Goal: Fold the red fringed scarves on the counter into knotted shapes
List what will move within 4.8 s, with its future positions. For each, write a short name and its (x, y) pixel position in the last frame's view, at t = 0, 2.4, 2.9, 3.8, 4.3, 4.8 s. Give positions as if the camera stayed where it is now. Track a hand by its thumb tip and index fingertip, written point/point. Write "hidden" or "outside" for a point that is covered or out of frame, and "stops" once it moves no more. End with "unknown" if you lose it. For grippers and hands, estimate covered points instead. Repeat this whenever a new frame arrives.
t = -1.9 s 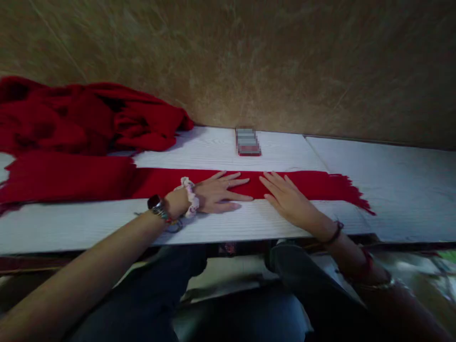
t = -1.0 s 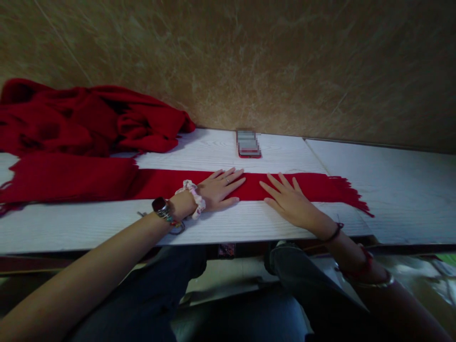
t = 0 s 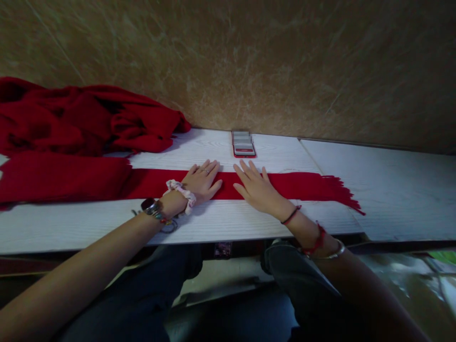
red fringed scarf: (160, 182) (209, 188) (213, 186) (219, 175) (221, 176) (223, 176)
right hand: (236, 186)/(234, 168) (259, 193)/(253, 189) (255, 195)/(252, 196) (289, 168)/(279, 157) (334, 187)/(320, 176) (341, 184)/(326, 174)

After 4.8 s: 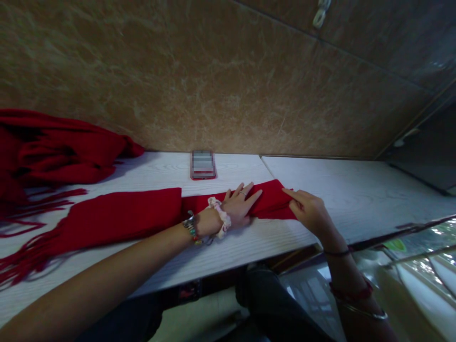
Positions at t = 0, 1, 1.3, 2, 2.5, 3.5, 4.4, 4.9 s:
left hand: (250, 220)/(261, 192) (271, 211)/(276, 182) (272, 219)/(279, 198) (277, 222)/(281, 205) (277, 221)/(275, 196) (219, 213)/(216, 189) (229, 228)/(234, 209) (224, 226)/(230, 208)
right hand: (294, 200)/(281, 190) (296, 201)/(284, 190) (296, 207)/(284, 199) (299, 209)/(286, 200) (285, 191)/(276, 184) (267, 198)/(269, 185) (287, 197)/(281, 188) (245, 205)/(241, 192)

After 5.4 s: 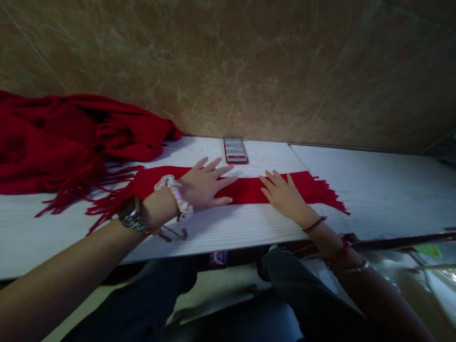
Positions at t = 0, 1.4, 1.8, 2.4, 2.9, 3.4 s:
red fringed scarf: (237, 191) (214, 189) (203, 193) stops
left hand: (229, 202)/(235, 182) (86, 204)/(110, 187) (148, 191)/(155, 168) (111, 207)/(125, 188) (183, 194)/(190, 178) (154, 199)/(168, 183)
right hand: (263, 189)/(259, 177) (275, 193)/(269, 181) (280, 194)/(271, 182) (274, 194)/(266, 183) (251, 194)/(243, 180) (250, 198)/(243, 185)

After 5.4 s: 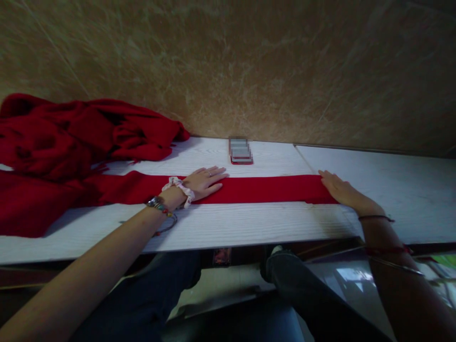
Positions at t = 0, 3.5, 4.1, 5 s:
left hand: (222, 185)/(227, 175) (334, 183)/(329, 166) (302, 196)/(316, 181) (309, 182)/(321, 167)
right hand: (323, 180)/(318, 172) (348, 184)/(335, 179) (346, 188)/(330, 180) (352, 170)/(339, 159)

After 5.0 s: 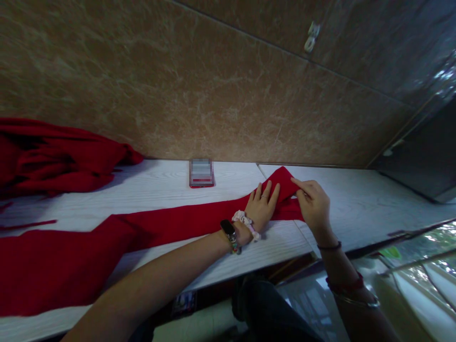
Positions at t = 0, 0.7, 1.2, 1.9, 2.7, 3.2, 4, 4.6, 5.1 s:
left hand: (269, 202)/(277, 187) (266, 211)/(274, 198) (262, 206)/(279, 201) (255, 221)/(276, 205) (264, 209)/(271, 196) (247, 224)/(252, 208) (230, 226)/(235, 211) (108, 247)/(136, 212) (32, 207)/(71, 184)
right hand: (300, 190)/(288, 180) (305, 205)/(292, 197) (302, 207)/(290, 199) (299, 203)/(294, 195) (283, 194)/(280, 183) (278, 203)/(273, 192) (262, 206)/(256, 194) (211, 229)/(205, 212) unknown

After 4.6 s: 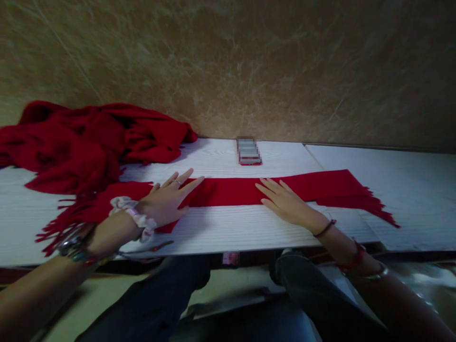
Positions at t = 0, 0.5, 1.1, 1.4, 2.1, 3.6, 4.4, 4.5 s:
left hand: (186, 203)/(201, 180) (139, 168)/(156, 153) (128, 179)/(147, 166) (142, 192)/(152, 180) (266, 200)/(275, 188) (250, 207)/(267, 197) (249, 204)/(256, 193) (250, 205)/(257, 193)

